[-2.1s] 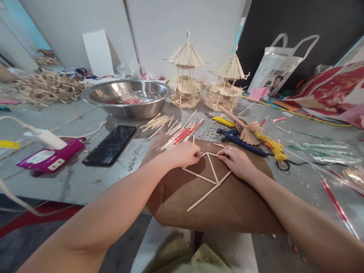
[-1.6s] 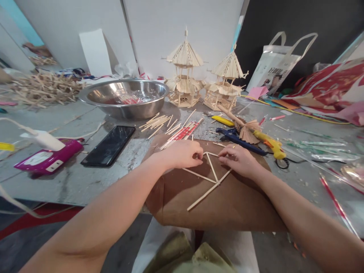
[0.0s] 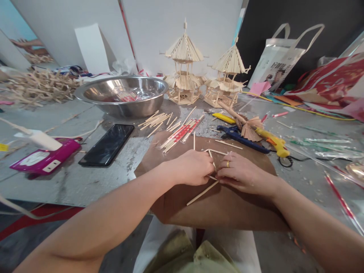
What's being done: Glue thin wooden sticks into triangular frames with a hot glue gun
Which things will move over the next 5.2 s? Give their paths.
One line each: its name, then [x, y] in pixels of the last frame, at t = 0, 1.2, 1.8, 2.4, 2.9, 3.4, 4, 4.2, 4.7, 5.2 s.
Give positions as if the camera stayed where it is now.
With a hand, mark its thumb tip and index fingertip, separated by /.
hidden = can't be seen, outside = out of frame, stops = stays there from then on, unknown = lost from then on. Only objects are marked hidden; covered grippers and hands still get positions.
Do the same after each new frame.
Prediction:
triangular wooden stick frame: [214, 169] [210, 163] [210, 157] stops
thin wooden stick: [195, 142] [195, 142] [195, 142] [194, 135] [195, 134] [189, 131] [182, 169] [178, 178] [182, 176] [185, 176]
left hand: [208, 177]/[206, 176] [204, 169]/[204, 168] [194, 146]/[190, 147] [198, 143]/[189, 145] [194, 141]/[189, 142] [185, 140]/[184, 143] [186, 175]/[183, 175] [185, 174]/[179, 180] [185, 174]/[182, 181] [185, 174]/[182, 180]
right hand: [221, 181]/[219, 182] [216, 171]/[215, 172] [219, 163]/[214, 161] [219, 160]/[216, 159] [219, 160]/[216, 159] [220, 158]/[218, 158] stops

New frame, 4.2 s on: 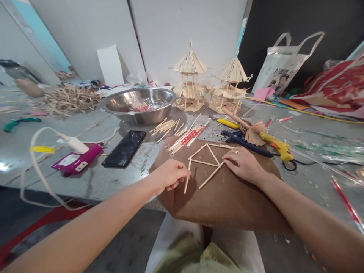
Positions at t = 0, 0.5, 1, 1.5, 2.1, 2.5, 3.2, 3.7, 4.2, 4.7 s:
thin wooden stick: [187, 176] [190, 175] [193, 175] [195, 175] [193, 174] [192, 173] [191, 170] stops
left hand: [192, 175]/[187, 179] [192, 175]/[189, 180] [193, 175]/[189, 180] [194, 173]/[191, 181] [192, 183]/[196, 183] [194, 184]/[196, 182] [194, 183]/[196, 182] stops
right hand: [226, 160]/[223, 161] [226, 161]/[224, 162] [226, 161]/[224, 163] [226, 162]/[224, 162] [219, 178]/[210, 178] [210, 182]/[205, 184] [211, 181]/[206, 185] [211, 182]/[207, 185] [222, 167]/[216, 165] [255, 135]/[254, 134]

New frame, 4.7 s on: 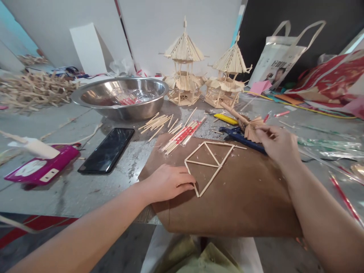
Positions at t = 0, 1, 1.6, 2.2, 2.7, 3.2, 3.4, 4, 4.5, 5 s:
thin wooden stick: [192, 179] [192, 180] [192, 180] [187, 183] [176, 181] [175, 172] [174, 171] [197, 157] stops
yellow hot glue gun: [281, 137] [282, 124] [276, 122] [236, 143] [238, 141] [237, 141] [240, 141] [246, 139] [243, 142] [243, 142]
left hand: [192, 186]/[195, 185] [192, 187]/[195, 185] [187, 184]/[196, 182] [182, 182]/[184, 182] [175, 175]/[184, 168] [168, 176]/[177, 167] [175, 169]/[177, 150] [198, 157]/[197, 160] stops
right hand: [258, 133]/[255, 131] [278, 132]/[298, 129] [264, 133]/[266, 131] [232, 154]/[230, 147] [232, 154]/[231, 147] [233, 154]/[232, 147] [234, 153]/[233, 147] [247, 145]/[241, 147] [245, 148]/[239, 152] [246, 148]/[241, 155]

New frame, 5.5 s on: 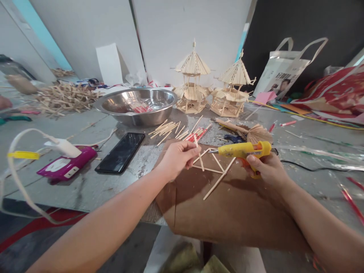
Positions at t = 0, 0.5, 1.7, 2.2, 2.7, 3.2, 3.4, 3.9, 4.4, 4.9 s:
thin wooden stick: [199, 152] [194, 149] [195, 150] [195, 159] [196, 178] [197, 184] stops
yellow hot glue gun: [246, 150] [245, 156] [260, 136] [281, 140] [279, 144] [278, 148] stops
left hand: [202, 150]/[198, 154] [191, 143]/[190, 148] [194, 145]/[191, 149] [197, 154]/[194, 157] [198, 172]/[193, 177] [199, 178]/[195, 183] stops
right hand: [247, 157]/[243, 161] [244, 166]/[243, 169] [260, 140]/[257, 146] [281, 134]/[280, 139] unknown

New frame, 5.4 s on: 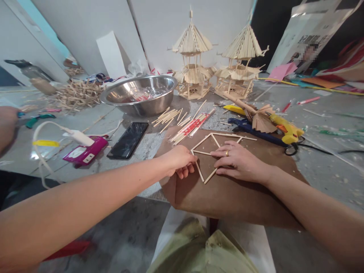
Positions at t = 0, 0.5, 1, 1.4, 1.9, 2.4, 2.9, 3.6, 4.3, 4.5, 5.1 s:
left hand: [200, 161]/[195, 165] [199, 167]/[196, 168] [198, 172]/[201, 171] [198, 171]/[200, 171] [198, 171]/[201, 171] [197, 171]/[201, 171] [193, 168]/[198, 168] [190, 156]/[188, 154] [192, 156]/[189, 152] [192, 156]/[190, 150] [192, 156]/[192, 150]

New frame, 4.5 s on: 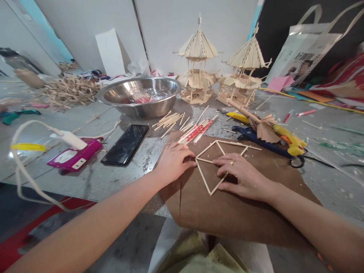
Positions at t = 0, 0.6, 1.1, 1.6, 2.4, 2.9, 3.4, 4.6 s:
right hand: [220, 188]/[221, 180] [219, 189]/[213, 169] [218, 191]/[210, 167] [203, 172]/[208, 165] [201, 172]/[207, 165] [208, 168]/[206, 165] [211, 165]/[204, 163] [217, 163]/[213, 165]

